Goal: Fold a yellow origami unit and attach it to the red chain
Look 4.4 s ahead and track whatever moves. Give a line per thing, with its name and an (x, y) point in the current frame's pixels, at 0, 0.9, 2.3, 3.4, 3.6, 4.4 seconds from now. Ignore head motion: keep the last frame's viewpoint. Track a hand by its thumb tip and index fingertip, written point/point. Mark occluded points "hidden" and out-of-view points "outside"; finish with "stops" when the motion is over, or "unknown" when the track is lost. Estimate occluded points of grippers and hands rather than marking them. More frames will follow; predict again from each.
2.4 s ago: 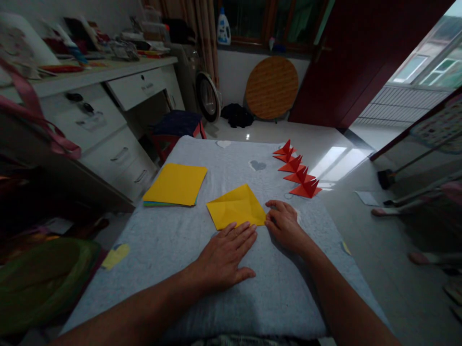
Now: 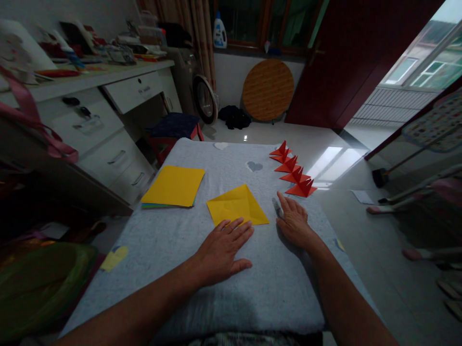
left hand: (251, 266)/(255, 231) (233, 273)/(236, 233) (214, 220)/(227, 200) (221, 222)/(228, 202) (218, 222)/(229, 205) (209, 221)/(228, 204)
right hand: (281, 218)/(277, 194) (254, 232)/(241, 229) (268, 223)/(256, 219) (262, 228)/(255, 227) (263, 231)/(254, 223) (263, 223)/(256, 224)

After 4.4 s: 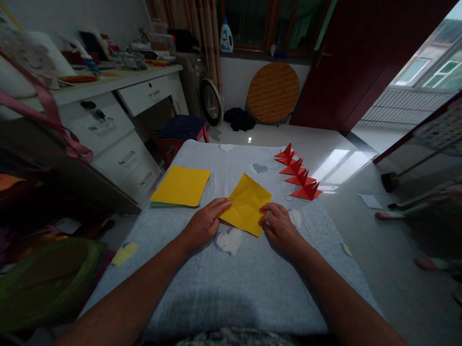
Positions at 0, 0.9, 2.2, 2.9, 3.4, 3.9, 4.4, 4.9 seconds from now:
left hand: (214, 221)/(233, 204) (224, 208)/(227, 192) (217, 203)/(220, 189) (229, 222)/(233, 225) (228, 219)/(232, 222) (229, 223)/(237, 222) (227, 220)/(229, 223) (222, 215)/(223, 218)
right hand: (267, 225)/(260, 225) (263, 225)/(256, 229) (264, 224)/(261, 230) (251, 235)/(250, 238) (248, 249)/(247, 220) (252, 235)/(248, 236) (249, 234)/(246, 235) (256, 220)/(257, 228)

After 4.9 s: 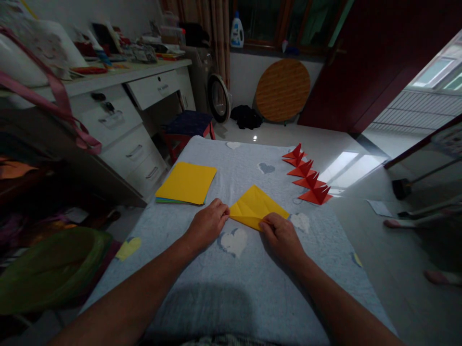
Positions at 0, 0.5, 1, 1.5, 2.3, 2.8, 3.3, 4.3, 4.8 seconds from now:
left hand: (227, 215)/(228, 218) (224, 221)/(224, 225) (223, 221)/(222, 225) (221, 220)/(223, 221) (226, 228)/(231, 222) (226, 226)/(228, 229) (226, 223)/(226, 227) (222, 222)/(222, 227) (221, 221)/(221, 227)

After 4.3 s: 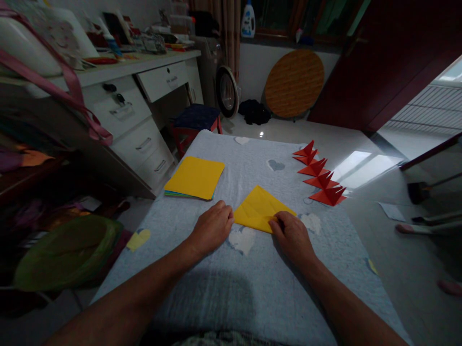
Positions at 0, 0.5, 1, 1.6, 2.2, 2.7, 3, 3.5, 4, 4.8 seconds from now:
left hand: (230, 218)/(230, 223) (229, 218)/(229, 223) (230, 216)/(229, 222) (230, 218)/(234, 221) (225, 217)/(233, 218) (240, 231)/(253, 219) (250, 251)/(254, 226) (250, 253)/(252, 229) (253, 259)/(255, 229) (246, 246)/(241, 233)
right hand: (272, 221)/(275, 227) (273, 221)/(275, 227) (273, 221)/(274, 227) (275, 221)/(277, 227) (275, 221)/(277, 227) (275, 221)/(277, 227) (276, 220)/(277, 226) (278, 220)/(279, 225) (278, 221)/(275, 216) (250, 247)/(246, 226)

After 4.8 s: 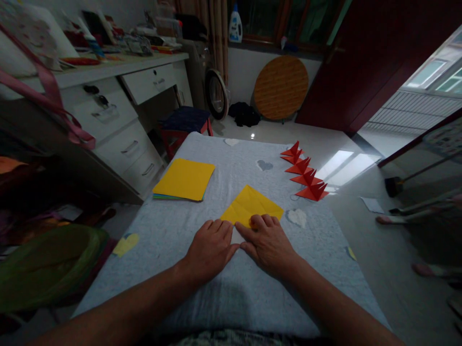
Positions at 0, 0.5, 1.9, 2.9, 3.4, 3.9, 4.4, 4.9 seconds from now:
folded yellow origami paper: (250, 207) (251, 207) (265, 205) (253, 211) (252, 209) (252, 208) stops
left hand: (236, 244)/(232, 232) (231, 241)/(222, 234) (243, 227)/(253, 229) (226, 224)/(226, 228) (223, 224)/(225, 228) (223, 220)/(225, 225) (219, 216)/(221, 220) (218, 216)/(220, 221)
right hand: (240, 244)/(236, 224) (256, 248)/(252, 229) (270, 232)/(263, 215) (260, 238)/(253, 238) (266, 226)/(264, 230) (267, 224)/(267, 229) (262, 229)/(261, 234) (263, 220)/(270, 227)

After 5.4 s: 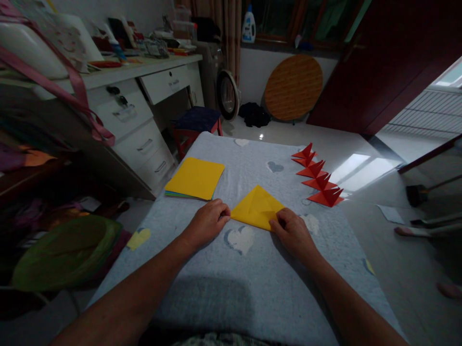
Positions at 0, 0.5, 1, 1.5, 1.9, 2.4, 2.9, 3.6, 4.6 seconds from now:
left hand: (227, 217)/(228, 219) (229, 215)/(229, 219) (227, 214)/(227, 219) (226, 214)/(228, 218) (223, 216)/(228, 216) (220, 212)/(228, 211) (243, 235)/(252, 227) (245, 251)/(243, 227) (246, 249)/(244, 227)

